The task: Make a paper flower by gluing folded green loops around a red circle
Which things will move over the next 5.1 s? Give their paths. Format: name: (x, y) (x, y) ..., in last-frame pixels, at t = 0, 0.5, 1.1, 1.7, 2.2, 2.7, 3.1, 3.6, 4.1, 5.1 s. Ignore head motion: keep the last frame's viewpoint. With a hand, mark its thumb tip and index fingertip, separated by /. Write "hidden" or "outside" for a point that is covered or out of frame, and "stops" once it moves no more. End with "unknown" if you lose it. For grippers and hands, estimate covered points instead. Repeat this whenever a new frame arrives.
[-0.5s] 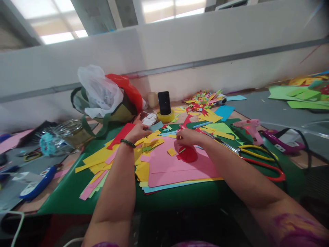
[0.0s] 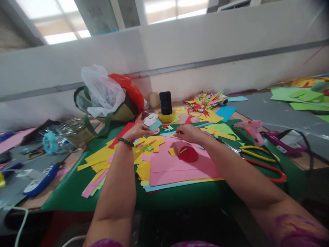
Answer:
pink hot glue gun: (252, 128) (252, 128) (252, 128) (252, 128) (252, 128) (252, 128) (252, 128) (242, 142) (226, 162) (213, 165)
small yellow paper strip: (156, 145) (156, 145) (156, 141) (160, 131) (169, 132) (171, 130) (193, 149) (195, 150) (191, 165) (189, 164)
light blue paper scrap: (155, 126) (147, 133) hidden hidden hidden (139, 138) stops
left hand: (154, 133)/(150, 134) (144, 137)/(141, 139) (159, 144)/(153, 141) (163, 125)/(159, 128) (166, 133)/(158, 135) (172, 128)/(167, 131) (191, 150)/(182, 151) (189, 155)/(186, 158) (189, 164)/(183, 162) (188, 164)/(182, 162)
right hand: (174, 135)/(177, 136) (174, 136)/(176, 137) (175, 137)/(176, 138) (170, 137)/(162, 129) (164, 135)/(172, 130) (168, 133)/(173, 129) (228, 141)/(237, 148) unknown

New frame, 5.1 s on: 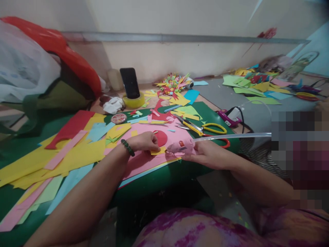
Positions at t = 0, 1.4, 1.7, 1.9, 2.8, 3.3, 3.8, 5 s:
pink hot glue gun: (181, 147) (181, 145) (179, 145) (180, 147) (218, 109) (210, 106) stops
small yellow paper strip: (158, 151) (155, 153) (154, 152) (155, 152) (154, 150) (156, 127) (158, 125) (164, 126)
left hand: (159, 150)/(153, 149) (155, 152)/(151, 151) (155, 152)/(152, 153) (155, 152)/(152, 153) (158, 151)/(151, 149) (158, 127)/(153, 127) (160, 126)/(153, 125) (165, 129)/(163, 132)
right hand: (179, 155)/(199, 156) (178, 154)/(196, 156) (174, 153)/(196, 156) (176, 154)/(200, 155) (204, 114)/(206, 122) (202, 111)/(208, 114) (206, 119)/(213, 123) (166, 125)/(172, 128)

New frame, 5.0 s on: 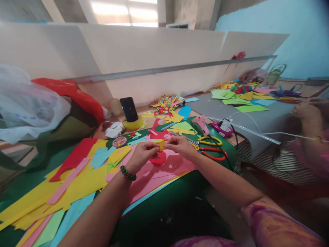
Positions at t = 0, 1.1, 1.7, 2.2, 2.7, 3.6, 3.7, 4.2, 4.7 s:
small yellow paper strip: (161, 145) (162, 146) (165, 147) (164, 148) (171, 137) (170, 139) (170, 140) (173, 142) (175, 135)
left hand: (162, 149)/(161, 151) (162, 150)/(163, 152) (164, 149)/(165, 150) (164, 148)/(162, 150) (146, 142)/(144, 143) (134, 157)/(133, 157) (134, 157)/(133, 156) (132, 159)/(133, 156) (133, 160)/(133, 154)
right hand: (162, 145)/(169, 147) (162, 146)/(169, 146) (163, 147)/(166, 139) (162, 149)/(164, 140) (170, 137)/(173, 132) (174, 140)/(169, 134) (174, 141)/(169, 136) (175, 142)/(171, 137) (171, 138)/(171, 133)

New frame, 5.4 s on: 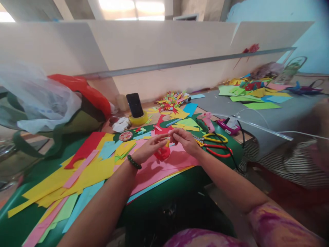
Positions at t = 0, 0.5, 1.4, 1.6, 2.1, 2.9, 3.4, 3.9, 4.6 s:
small yellow paper strip: (168, 139) (165, 143) (165, 143) (148, 134) (146, 147) (146, 143) (146, 143) hidden hidden
small yellow paper strip: (139, 157) (139, 157) (139, 157) (139, 157) (139, 157) (139, 157) (136, 157) (148, 148) (166, 143)
left hand: (169, 141)/(170, 137) (169, 144)/(165, 145) (171, 145)/(166, 144) (153, 137)/(150, 136) (145, 153)/(147, 148) (137, 157)/(140, 150) (136, 157)/(136, 154) (152, 147)/(155, 139) (165, 137)/(161, 140)
right hand: (172, 134)/(169, 135) (168, 138)/(170, 134) (168, 141)/(169, 133) (171, 135)/(173, 131) (172, 138)/(171, 137) (171, 138)/(171, 138) (171, 139)/(171, 139) (167, 141)/(168, 138) (168, 145)/(165, 142)

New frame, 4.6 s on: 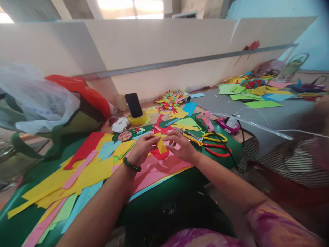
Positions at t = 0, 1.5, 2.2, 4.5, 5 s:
pink hot glue gun: (206, 119) (206, 119) (206, 119) (189, 155) (188, 154)
small yellow paper strip: (161, 144) (166, 140) (168, 142) (171, 162) (171, 162)
left hand: (163, 137)/(159, 140) (168, 141)/(170, 146) (170, 143)/(170, 145) (168, 159)/(167, 162) (168, 159)/(168, 162)
right hand: (166, 145)/(163, 142) (166, 140)/(171, 143) (167, 140)/(173, 136) (187, 164)/(208, 162) (187, 163)/(209, 162)

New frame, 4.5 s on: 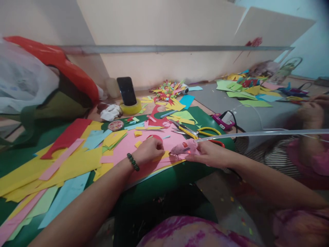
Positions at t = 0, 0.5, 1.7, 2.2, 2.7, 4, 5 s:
pink hot glue gun: (185, 148) (184, 148) (184, 146) (184, 146) (183, 145) hidden (214, 112)
small yellow paper strip: (165, 155) (165, 155) (165, 155) (165, 155) (164, 155) (157, 132) (159, 131)
left hand: (162, 151)/(161, 155) (161, 151)/(161, 155) (161, 151)/(161, 155) (161, 151)/(160, 155) (161, 151)/(160, 155) (158, 129)/(153, 128) (160, 130)/(153, 129)

